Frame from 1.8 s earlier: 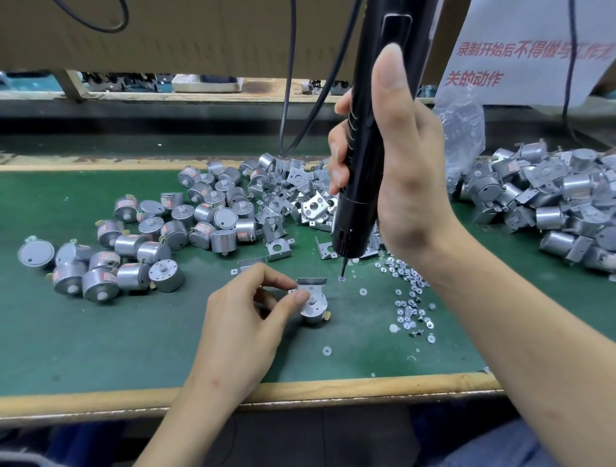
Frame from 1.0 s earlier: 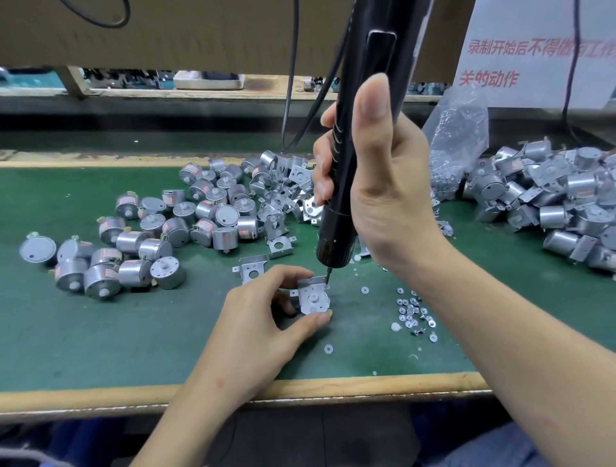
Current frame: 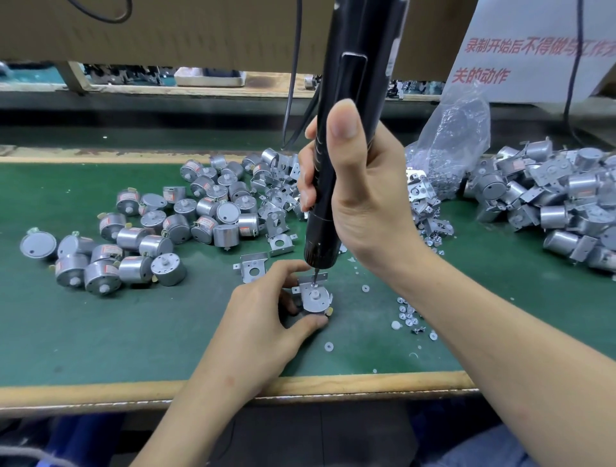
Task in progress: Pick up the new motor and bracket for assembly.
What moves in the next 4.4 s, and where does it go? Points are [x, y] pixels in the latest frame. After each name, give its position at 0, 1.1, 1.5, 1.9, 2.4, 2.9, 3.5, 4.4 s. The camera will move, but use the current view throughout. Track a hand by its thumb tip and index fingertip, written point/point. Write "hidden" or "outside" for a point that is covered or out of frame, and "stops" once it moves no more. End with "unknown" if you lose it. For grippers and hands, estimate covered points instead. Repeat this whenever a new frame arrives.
black electric screwdriver: [345, 125] [344, 125] [410, 115] [406, 143] [409, 142] [405, 137] [407, 138] [380, 127]
right hand: [337, 99]/[308, 135] [311, 102]/[317, 149] [436, 62]/[367, 118] [422, 89]/[375, 147] [412, 101]/[380, 149] [411, 97]/[371, 146] [412, 94]/[372, 145] [410, 62]/[341, 133]

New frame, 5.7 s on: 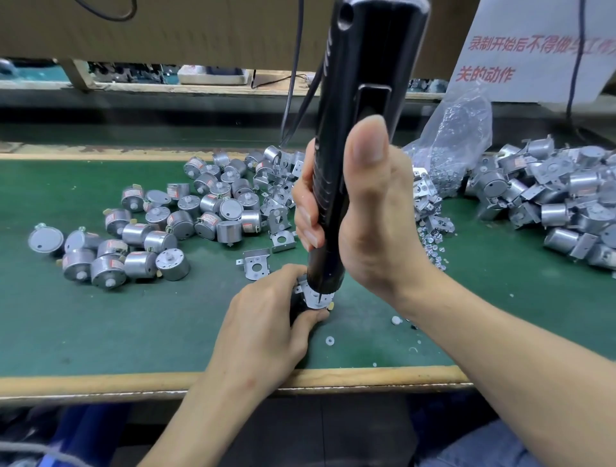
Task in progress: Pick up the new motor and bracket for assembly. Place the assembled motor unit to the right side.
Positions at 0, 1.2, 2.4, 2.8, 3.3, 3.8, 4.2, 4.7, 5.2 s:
black electric screwdriver: [348, 144] [381, 77] [402, 79] [399, 89] [416, 115] [414, 143] stops
silver cylindrical motor: [173, 264] [173, 264] [173, 264] [181, 265] [189, 267] [301, 298] [303, 292] stops
left hand: [324, 311]/[316, 295] [328, 310]/[317, 275] [322, 298]/[318, 268] [210, 272]/[184, 244] [205, 276]/[183, 259] [292, 316]/[319, 292] [306, 313]/[313, 274] [317, 313]/[308, 269] [307, 312]/[306, 275]
right hand: [349, 105]/[308, 191] [326, 197]/[359, 233] outside/[596, 104] [419, 28]/[348, 89] [447, 56]/[373, 123] [435, 89]/[382, 149] [438, 88]/[383, 146] [439, 88]/[379, 145] [437, 83]/[382, 146]

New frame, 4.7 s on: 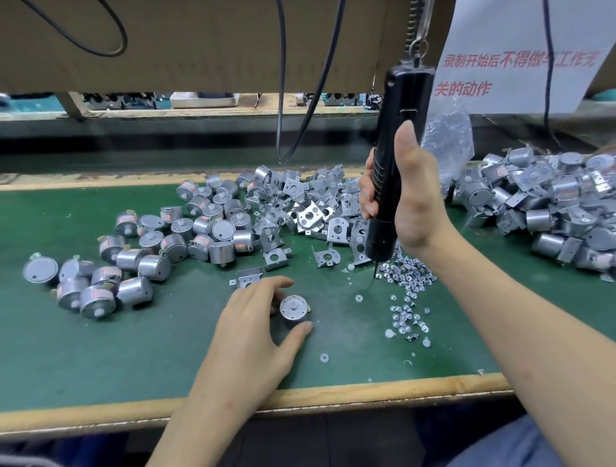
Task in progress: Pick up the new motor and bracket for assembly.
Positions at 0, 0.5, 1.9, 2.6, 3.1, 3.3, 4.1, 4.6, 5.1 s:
black electric screwdriver: [396, 162] [395, 159] [385, 145] [342, 144] [341, 142] [338, 144] [315, 147] [305, 149] [294, 152]
metal mounting bracket: [249, 277] [249, 277] [249, 277] [250, 289] [282, 294] [290, 300] stops
left hand: [310, 330]/[299, 286] [301, 329]/[299, 293] [305, 326]/[299, 284] [254, 301]/[254, 284] [292, 317]/[279, 279] [299, 326]/[295, 285] [302, 326]/[292, 288] stops
right hand: [407, 115]/[361, 164] [405, 111]/[363, 166] [397, 96]/[351, 154] [349, 113]/[309, 148] [353, 99]/[304, 143] [347, 102]/[300, 143] [310, 121]/[285, 149] [296, 128]/[277, 154] [280, 133]/[271, 162]

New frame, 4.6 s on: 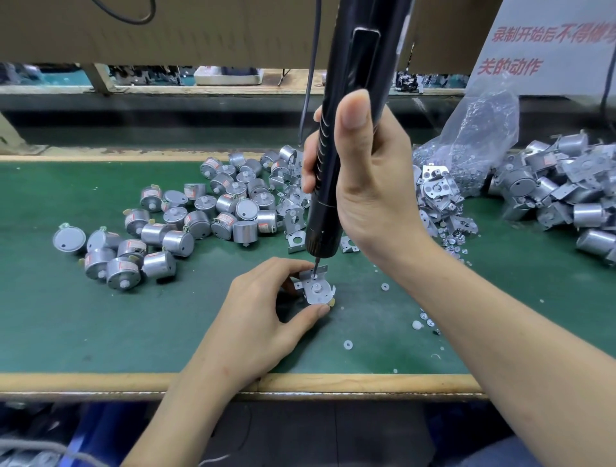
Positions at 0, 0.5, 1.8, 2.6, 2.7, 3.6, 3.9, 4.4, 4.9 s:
black electric screwdriver: [346, 120] [334, 123] [382, 103] [471, 155] [467, 157] [460, 146] [461, 146] [451, 159] [459, 145]
right hand: [351, 87]/[316, 124] [331, 93]/[309, 132] [403, 43]/[349, 102] [500, 103]/[432, 162] [496, 103]/[433, 165] [495, 95]/[417, 155] [492, 100]/[418, 155] [483, 106]/[413, 169] [490, 91]/[421, 158]

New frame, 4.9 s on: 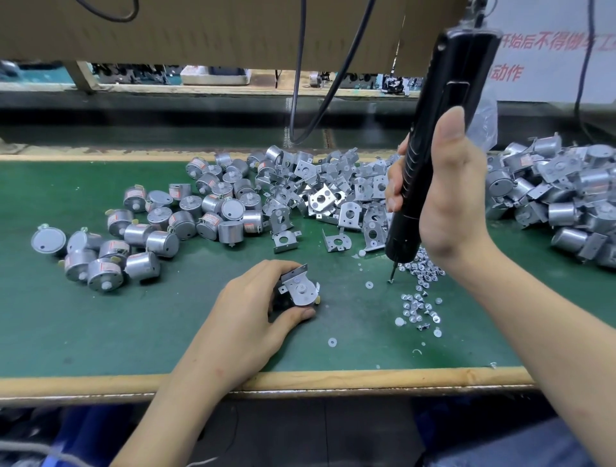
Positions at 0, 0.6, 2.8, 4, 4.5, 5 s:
black electric screwdriver: [433, 146] [433, 148] [341, 136] [333, 132] [360, 62] [360, 62]
silver cylindrical motor: [302, 294] [303, 293] [302, 294] [301, 294] [293, 283] [552, 133]
metal mounting bracket: [299, 286] [300, 286] [300, 287] [299, 287] [296, 274] [569, 118]
left hand: [311, 312]/[303, 273] [311, 312]/[303, 273] [311, 306]/[309, 269] [314, 306]/[305, 281] [305, 297]/[297, 258] [318, 280]/[306, 250]
right hand: [458, 95]/[400, 158] [462, 101]/[401, 161] [339, 82]/[297, 166] [287, 123]/[306, 174] [296, 262]/[309, 277] [567, 129]/[535, 130]

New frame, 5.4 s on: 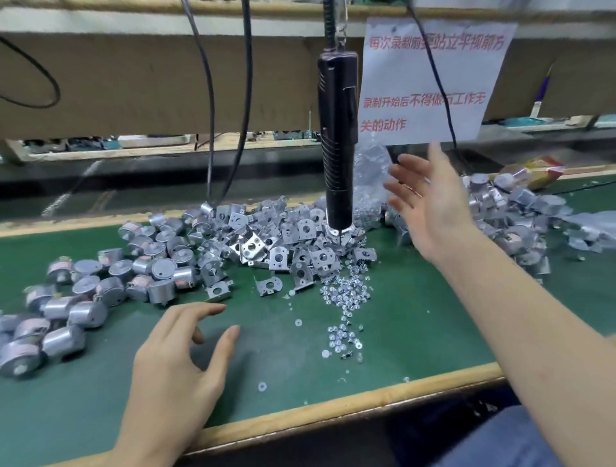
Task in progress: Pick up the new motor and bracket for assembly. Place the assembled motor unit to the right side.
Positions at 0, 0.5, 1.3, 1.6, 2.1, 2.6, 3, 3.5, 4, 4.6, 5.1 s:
black electric screwdriver: [339, 140] [290, 157] [309, 186] [314, 191] [318, 194] [309, 193] [308, 195] [309, 195] [307, 197] [294, 192] [269, 203]
silver cylindrical motor: [64, 342] [68, 340] [129, 338] [172, 346] [184, 348] [239, 350] stops
metal mounting bracket: [218, 291] [218, 291] [218, 291] [218, 291] [218, 291] [218, 291] [218, 291] [218, 291] [218, 291] [220, 290] [202, 324]
silver cylindrical motor: hidden hidden hidden [128, 342] [122, 343] [114, 345] stops
left hand: [234, 333]/[226, 310] [103, 325]/[38, 306] [153, 321]/[130, 308] [193, 330]/[181, 322] [202, 357]/[191, 336] [250, 359]/[238, 338] [257, 361]/[242, 351] [253, 365]/[244, 340] [251, 360]/[240, 349] [214, 332]/[228, 304] [236, 360]/[235, 330]
right hand: [433, 145]/[398, 161] [256, 151]/[259, 153] [287, 152]/[278, 192] [294, 159]/[289, 201] [299, 163]/[293, 203] [290, 165]/[280, 206] [288, 165]/[279, 207] [290, 169]/[280, 207] [289, 169]/[280, 208] [271, 168]/[261, 207] [245, 188]/[233, 222]

